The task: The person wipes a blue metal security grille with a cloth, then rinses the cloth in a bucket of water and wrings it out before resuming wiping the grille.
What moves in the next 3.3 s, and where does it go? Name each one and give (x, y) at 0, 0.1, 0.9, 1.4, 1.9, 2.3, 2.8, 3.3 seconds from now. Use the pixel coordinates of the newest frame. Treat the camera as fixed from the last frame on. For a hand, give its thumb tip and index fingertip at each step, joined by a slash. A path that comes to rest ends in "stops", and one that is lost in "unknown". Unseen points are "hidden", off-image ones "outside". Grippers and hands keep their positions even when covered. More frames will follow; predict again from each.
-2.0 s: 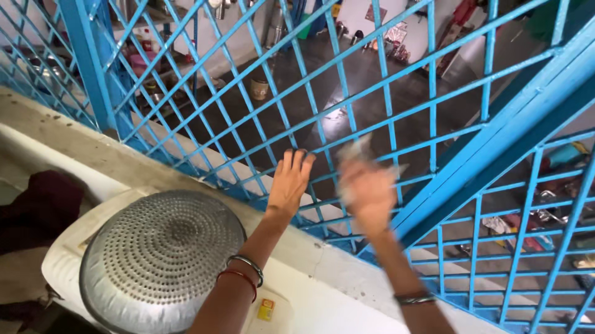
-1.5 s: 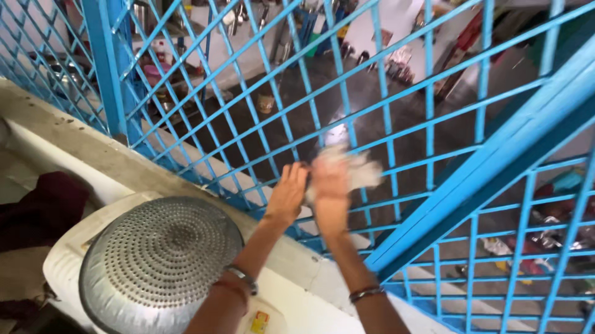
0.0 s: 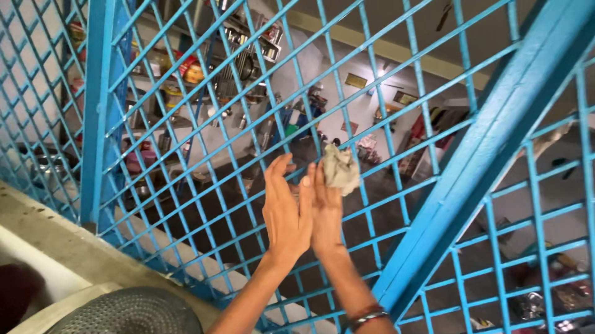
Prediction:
off-white cleaning cloth: (339, 171) (355, 167) (388, 141) (407, 124) (541, 57) (477, 95) (431, 111) (429, 102)
left hand: (307, 180)/(288, 156) (313, 179)/(297, 154) (334, 167)/(322, 145) (354, 162)/(341, 143) (413, 174)/(401, 141) (400, 157)/(392, 129) (412, 149)/(400, 119) (322, 156)/(317, 136)
right hand: (314, 196)/(320, 166) (368, 165)/(368, 135) (387, 160)/(383, 137) (384, 147)/(389, 114) (522, 75)/(544, 32) (472, 110)/(483, 84) (415, 128)/(430, 105) (401, 138)/(405, 105)

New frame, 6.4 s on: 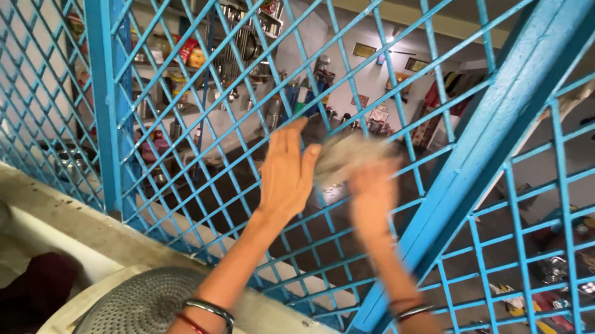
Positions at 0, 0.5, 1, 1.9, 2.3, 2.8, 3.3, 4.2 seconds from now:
off-white cleaning cloth: (351, 158) (270, 229) (382, 202) (399, 230) (523, 46) (438, 207) (398, 264) (365, 331)
left hand: (317, 144)/(304, 121) (339, 174)/(326, 151) (372, 175)/(374, 173) (418, 119)/(417, 107) (422, 139)/(419, 111) (430, 142)/(426, 114) (372, 263)/(377, 229) (371, 283)/(371, 252)
right hand: (375, 177)/(372, 162) (288, 239)/(289, 227) (387, 203)/(396, 181) (384, 251)/(399, 215) (497, 100)/(511, 64) (410, 235)/(417, 217) (388, 295)/(393, 276) (357, 326)/(366, 318)

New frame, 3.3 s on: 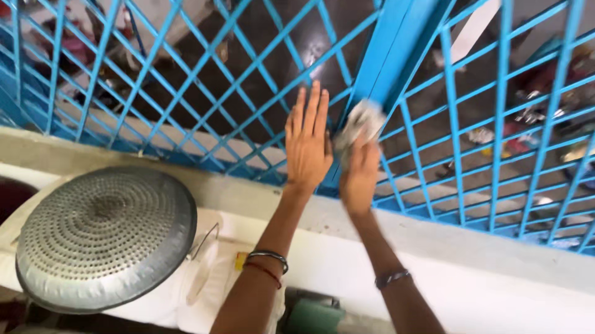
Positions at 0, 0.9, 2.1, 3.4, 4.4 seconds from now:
off-white cleaning cloth: (361, 128) (335, 200) (404, 110) (446, 201) (448, 190)
left hand: (325, 131)/(323, 87) (332, 154)/(325, 120) (334, 154)/(328, 121) (376, 152)/(381, 113) (415, 133)/(411, 108)
right hand: (353, 162)/(356, 142) (328, 197)/(336, 189) (385, 145)/(385, 120) (442, 224)/(445, 207) (450, 217)/(447, 199)

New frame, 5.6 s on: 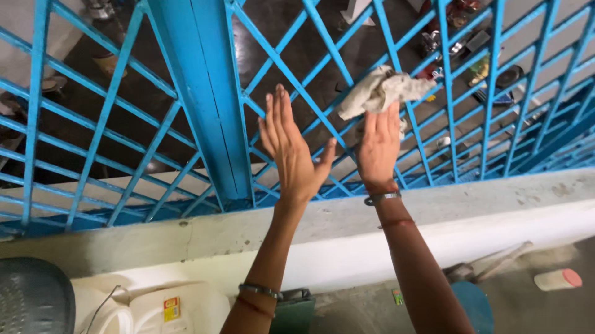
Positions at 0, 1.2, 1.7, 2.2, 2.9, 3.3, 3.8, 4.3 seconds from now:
off-white cleaning cloth: (383, 93) (417, 74) (431, 191) (368, 128) (386, 133) (410, 154) (414, 165) (407, 149)
left hand: (342, 137)/(280, 94) (374, 128)/(332, 92) (364, 136)/(350, 112) (358, 143)/(350, 120) (351, 137)/(351, 119) (352, 136)/(354, 110) stops
right hand: (367, 124)/(372, 103) (392, 102)/(397, 83) (415, 208)/(419, 189) (367, 155)/(372, 137) (383, 152)/(390, 136) (401, 160)/(418, 150) (399, 165)/(417, 158) (394, 150)/(411, 143)

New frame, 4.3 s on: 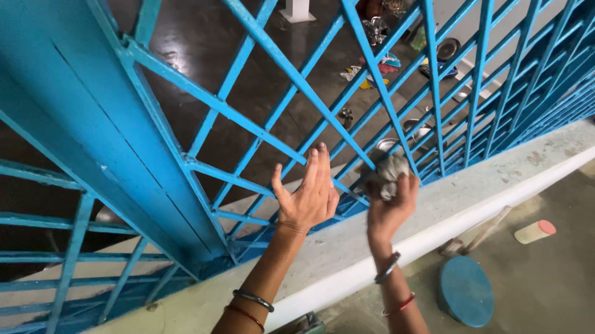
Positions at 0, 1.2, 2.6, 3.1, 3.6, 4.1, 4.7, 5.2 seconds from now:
off-white cleaning cloth: (389, 176) (379, 167) (400, 146) (368, 142) (367, 140) (365, 148) (370, 154) (367, 149)
right hand: (373, 178)/(392, 169) (370, 184)/(389, 166) (383, 172)/(401, 149) (363, 167)/(366, 147) (362, 146)/(372, 146) (369, 155)/(373, 149) (377, 166)/(382, 148) (372, 161)/(383, 146)

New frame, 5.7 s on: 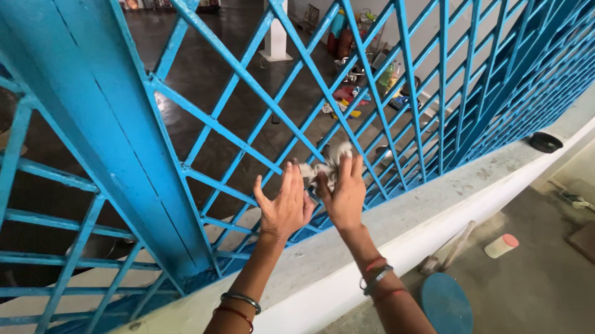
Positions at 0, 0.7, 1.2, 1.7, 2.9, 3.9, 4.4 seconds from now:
off-white cleaning cloth: (327, 167) (331, 162) (342, 159) (338, 164) (253, 171) (339, 219) (363, 200)
left hand: (302, 190)/(295, 164) (298, 189)/(290, 165) (296, 195)/(287, 179) (294, 204)/(287, 184) (256, 197)/(242, 175) (258, 198)/(248, 179) (320, 229)/(316, 206)
right hand: (326, 173)/(342, 160) (321, 174)/(340, 163) (326, 173)/(346, 160) (329, 198)/(328, 173) (257, 202)/(249, 184) (343, 232)/(338, 221) (355, 201)/(366, 187)

